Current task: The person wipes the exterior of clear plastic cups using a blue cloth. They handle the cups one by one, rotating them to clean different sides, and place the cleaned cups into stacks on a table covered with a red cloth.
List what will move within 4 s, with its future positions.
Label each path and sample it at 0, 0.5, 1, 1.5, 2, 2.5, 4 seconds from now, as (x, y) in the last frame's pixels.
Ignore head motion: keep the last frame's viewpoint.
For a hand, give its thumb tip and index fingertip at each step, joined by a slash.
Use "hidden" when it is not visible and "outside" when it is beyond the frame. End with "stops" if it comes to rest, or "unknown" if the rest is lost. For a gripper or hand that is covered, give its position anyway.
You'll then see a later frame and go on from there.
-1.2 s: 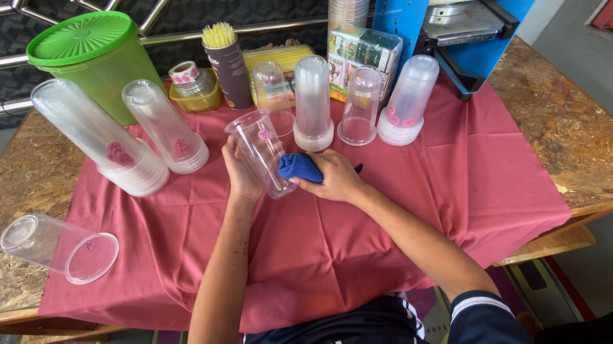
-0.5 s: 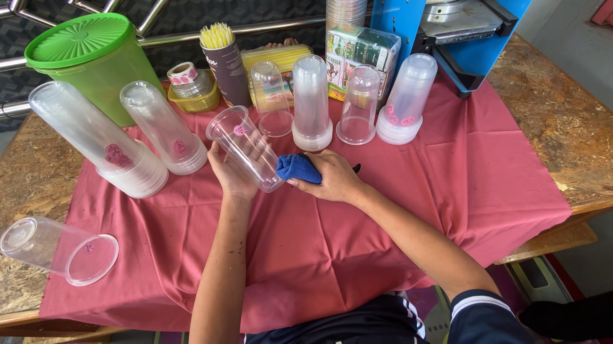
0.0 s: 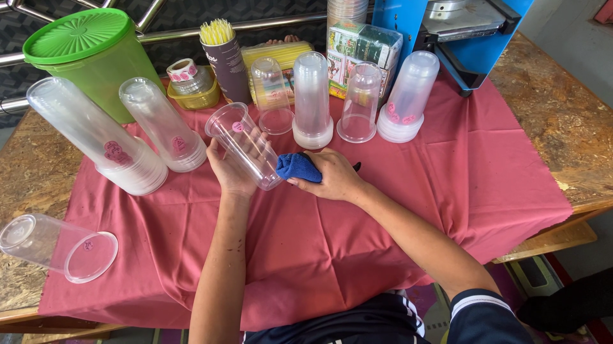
clear plastic cup with pink sticker: (244, 146) (248, 148) (266, 157) (277, 164) (281, 172) (277, 170) (264, 147)
blue cloth: (298, 167) (298, 170) (299, 168) (307, 156) (312, 150) (305, 156) (290, 185)
left hand: (212, 138)/(242, 133) (217, 134)/(248, 131) (237, 132)/(269, 126) (261, 130)/(282, 131) (277, 141)/(282, 134) (269, 139)/(276, 131) (234, 127)/(257, 121)
right hand: (291, 183)/(305, 169) (292, 185)/(304, 170) (292, 183)/(306, 168) (298, 169)/(312, 152) (301, 161)/(316, 142) (296, 169)/(310, 149) (290, 201)/(294, 177)

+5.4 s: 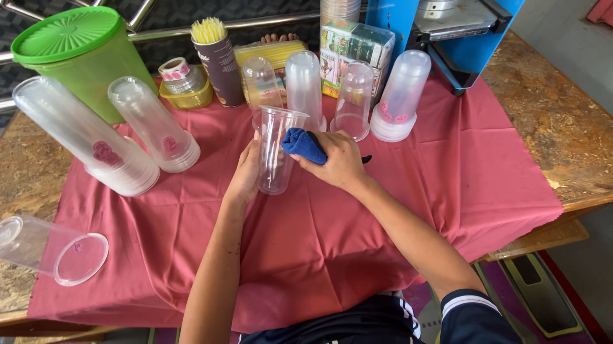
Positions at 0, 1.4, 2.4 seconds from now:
blue cloth: (304, 145) (307, 140) (296, 163)
right hand: (293, 160)/(309, 137) (294, 154)/(312, 135) (290, 177)/(297, 154)

